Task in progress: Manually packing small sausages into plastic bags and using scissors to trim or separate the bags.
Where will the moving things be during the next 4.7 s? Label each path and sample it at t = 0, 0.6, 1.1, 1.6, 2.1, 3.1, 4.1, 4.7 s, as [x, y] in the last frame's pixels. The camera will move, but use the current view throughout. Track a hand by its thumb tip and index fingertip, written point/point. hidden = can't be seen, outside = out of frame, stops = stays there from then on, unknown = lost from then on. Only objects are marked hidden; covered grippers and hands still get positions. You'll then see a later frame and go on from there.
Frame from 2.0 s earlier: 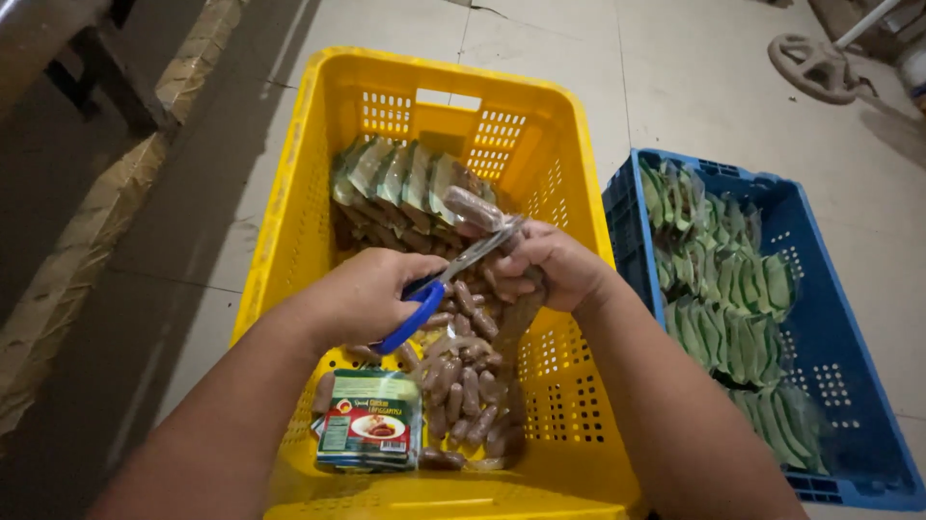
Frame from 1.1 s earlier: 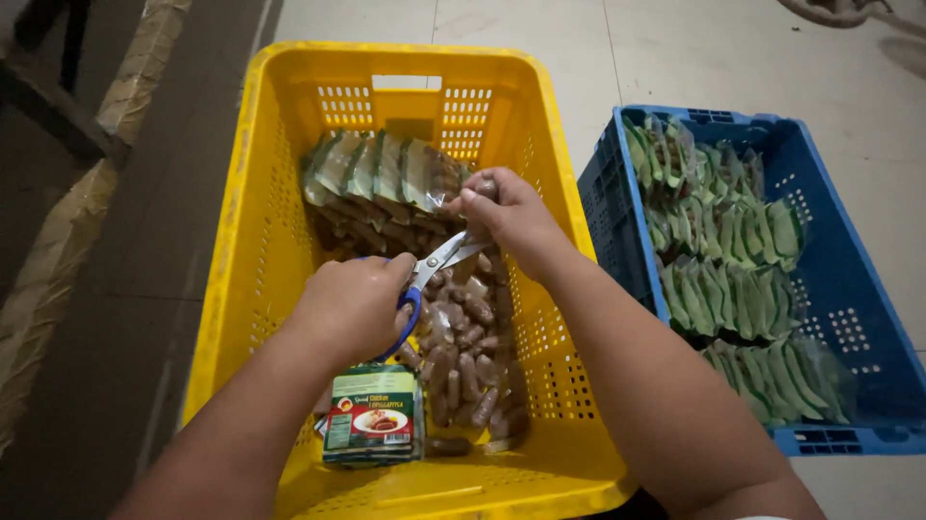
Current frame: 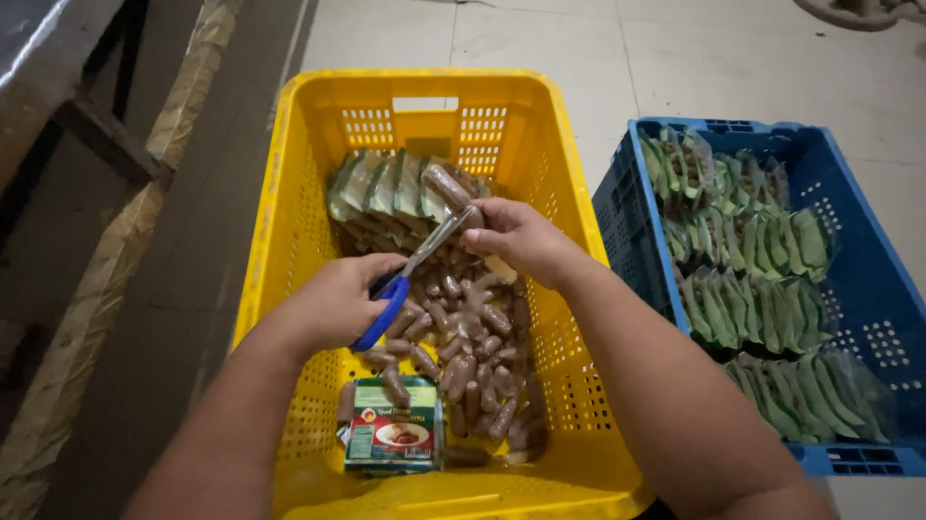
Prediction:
blue-handled scissors: [404, 277] [402, 279] [354, 261] [369, 307] [405, 350] stops
printed plastic sausage bag: [394, 420] [394, 420] [394, 420] [394, 420] [394, 420] [408, 422] [470, 295] [460, 252]
left hand: [403, 313]/[408, 269] [402, 299]/[419, 272] [366, 261]/[362, 213] [369, 346]/[367, 336] [385, 400]/[388, 391] [390, 424]/[381, 438] [420, 320]/[422, 323] [418, 259]/[429, 255]
right hand: [466, 237]/[459, 215] [466, 235]/[459, 231] [504, 197]/[506, 173] [509, 202]/[530, 142] [491, 214]/[488, 167] [500, 204]/[487, 189] [479, 250]/[483, 237] [489, 239]/[492, 250]

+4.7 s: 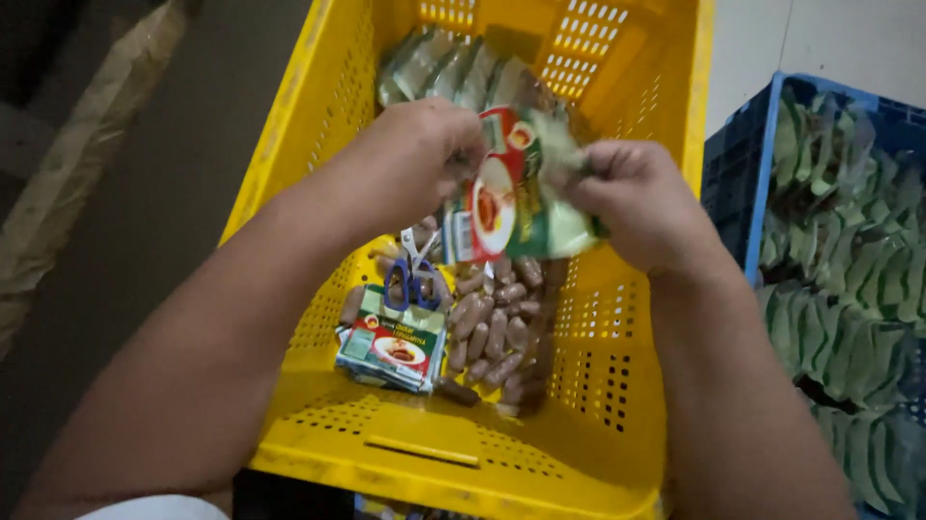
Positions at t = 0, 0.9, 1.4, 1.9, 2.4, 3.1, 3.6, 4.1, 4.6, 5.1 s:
printed plastic sausage bag: [514, 188] [586, 155] [579, 175] [556, 173] [553, 181] [544, 168] [610, 142] [635, 115] [618, 84] [589, 98]
left hand: [460, 182]/[474, 180] [507, 176]/[485, 216] [468, 254]/[457, 254] [507, 189]/[505, 158] [523, 202]/[525, 194] [520, 176]/[497, 169] [557, 156]/[552, 160] [489, 216]/[497, 205] [488, 240]/[482, 210] [511, 91]/[487, 49]
right hand: [553, 180]/[551, 194] [637, 143]/[634, 74] [624, 146]/[604, 107] [584, 147]/[571, 112] [575, 147]/[548, 150] [585, 149]/[538, 154] [598, 153]/[584, 131] [648, 137]/[641, 95] [673, 111]/[627, 92] [647, 100]/[612, 94]

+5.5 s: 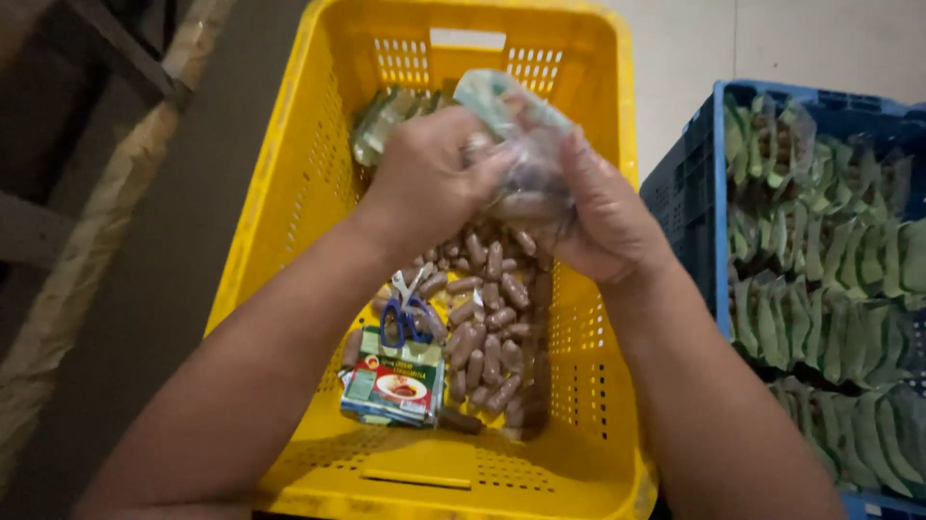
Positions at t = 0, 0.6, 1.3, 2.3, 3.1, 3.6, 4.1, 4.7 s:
printed plastic sausage bag: [524, 156] [553, 137] [557, 120] [583, 127] [543, 131] [524, 153] [581, 124] [562, 139]
left hand: [505, 156]/[491, 166] [474, 200]/[475, 213] [465, 130]/[452, 120] [495, 149]/[497, 139] [480, 135]/[485, 147] [526, 126]/[502, 123] [492, 139]/[472, 100] [488, 295]/[494, 264]
right hand: [564, 130]/[509, 112] [627, 116]/[559, 97] [642, 95]/[568, 101] [640, 108]/[582, 96] [622, 106]/[557, 98] [563, 117]/[540, 107] [606, 118]/[580, 107] [616, 110]/[569, 109]

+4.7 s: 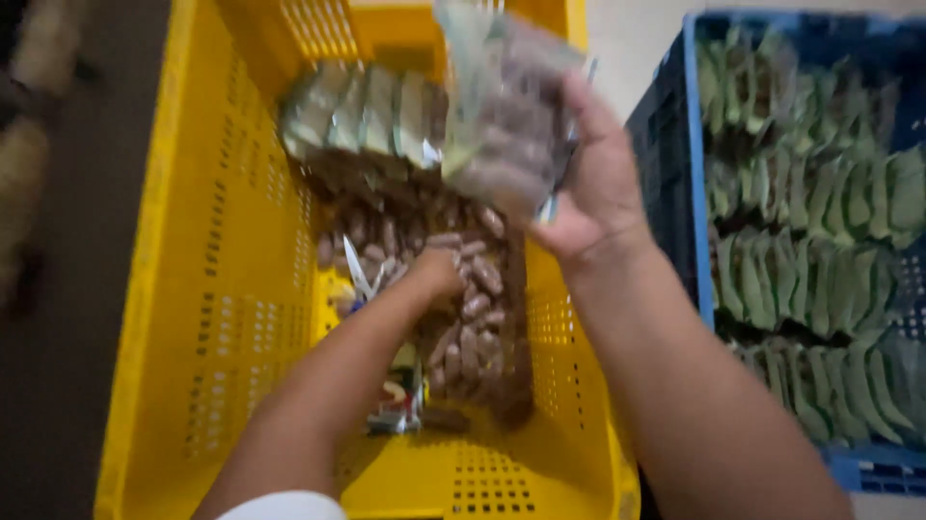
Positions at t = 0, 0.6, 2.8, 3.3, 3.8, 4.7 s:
printed plastic sausage bag: [509, 113] [490, 109] [581, 100] [543, 130] [539, 157] [463, 223]
left hand: [464, 276]/[467, 242] [418, 159]/[406, 110] unknown
right hand: [568, 73]/[514, 74] [533, 44]/[499, 67] [606, 84]/[581, 73] [569, 112]/[530, 80] [563, 111]/[538, 125] [471, 198]/[445, 174]

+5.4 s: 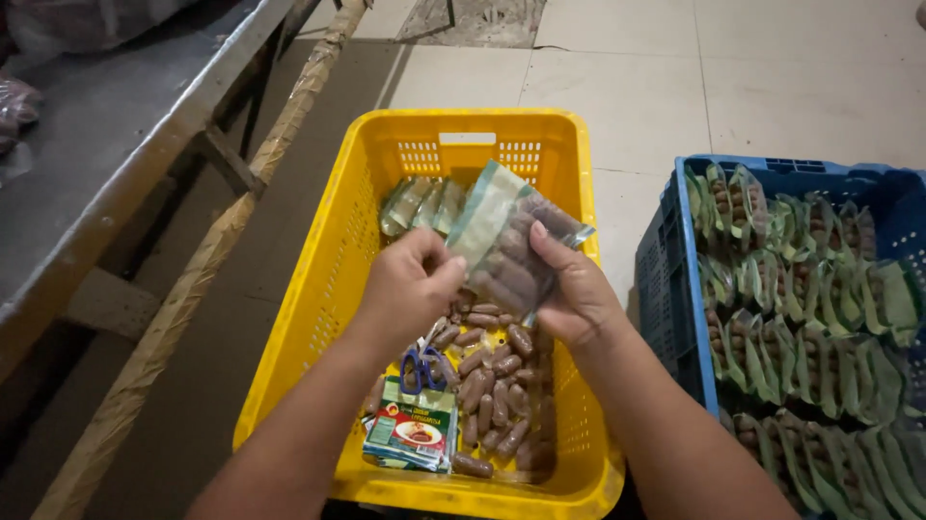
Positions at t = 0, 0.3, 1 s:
printed plastic sausage bag: [514, 243] [552, 216] [508, 197]
left hand: [464, 267]/[453, 277] [538, 200]/[512, 195] [491, 169]/[482, 175]
right hand: [530, 224]/[519, 224] [575, 196]/[548, 198] [680, 180]/[672, 174]

